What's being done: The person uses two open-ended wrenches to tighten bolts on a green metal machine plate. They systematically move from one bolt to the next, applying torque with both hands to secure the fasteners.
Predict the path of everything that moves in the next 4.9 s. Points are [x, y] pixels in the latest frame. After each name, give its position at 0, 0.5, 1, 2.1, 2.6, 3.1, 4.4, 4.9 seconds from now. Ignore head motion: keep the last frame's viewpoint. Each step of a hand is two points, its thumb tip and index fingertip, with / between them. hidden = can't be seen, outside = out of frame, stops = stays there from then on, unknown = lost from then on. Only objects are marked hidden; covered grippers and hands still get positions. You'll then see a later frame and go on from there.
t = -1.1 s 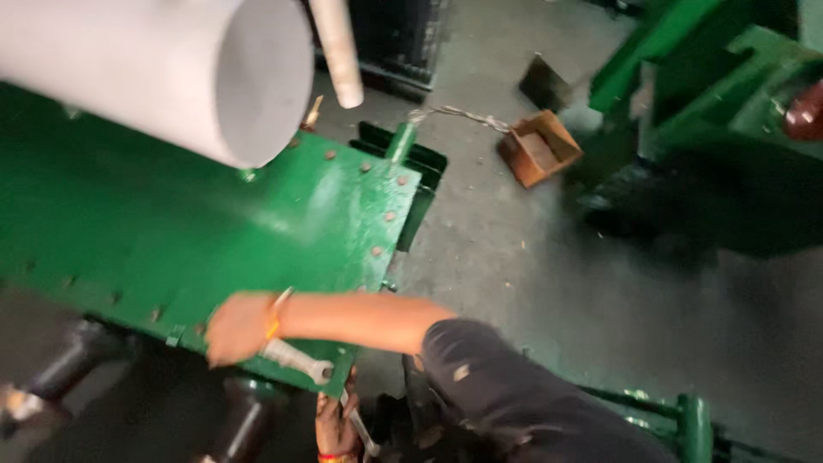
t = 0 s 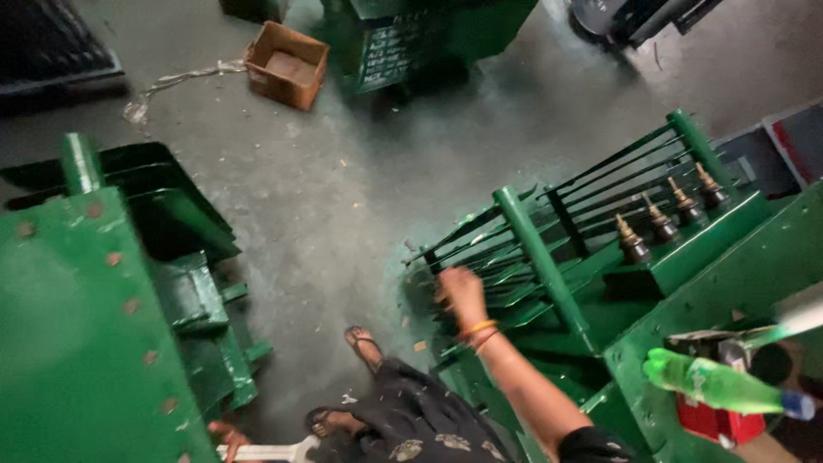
silver open-ended wrench: hidden hidden hidden [368, 419] [366, 424] [384, 400] [170, 361] [213, 353]
silver open-ended wrench: [261, 453] hidden hidden hidden hidden hidden [268, 434] [258, 421]
right hand: [442, 271]/[441, 281] [384, 327]/[389, 320] [394, 346]/[400, 343] [370, 427]/[371, 422] [355, 413]/[357, 411] [372, 384]/[377, 374] [201, 408]/[196, 380] [200, 405]/[199, 381]

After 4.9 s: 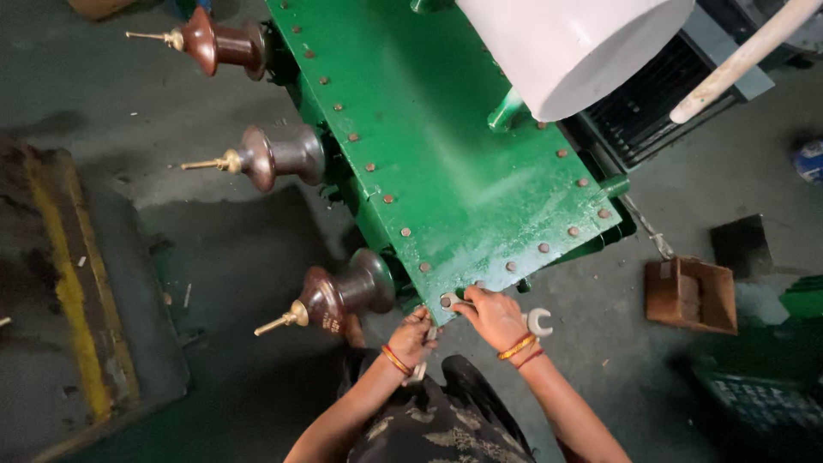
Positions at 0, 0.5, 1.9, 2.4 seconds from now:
silver open-ended wrench: [495, 311] [452, 355] [507, 330] [474, 265]
left hand: [439, 319]/[444, 302] [447, 326]/[450, 308] [420, 302]/[442, 302] [441, 328]/[451, 319]
right hand: [454, 307]/[469, 302] [448, 342]/[449, 331] [475, 318]/[492, 333] [462, 298]/[474, 283]

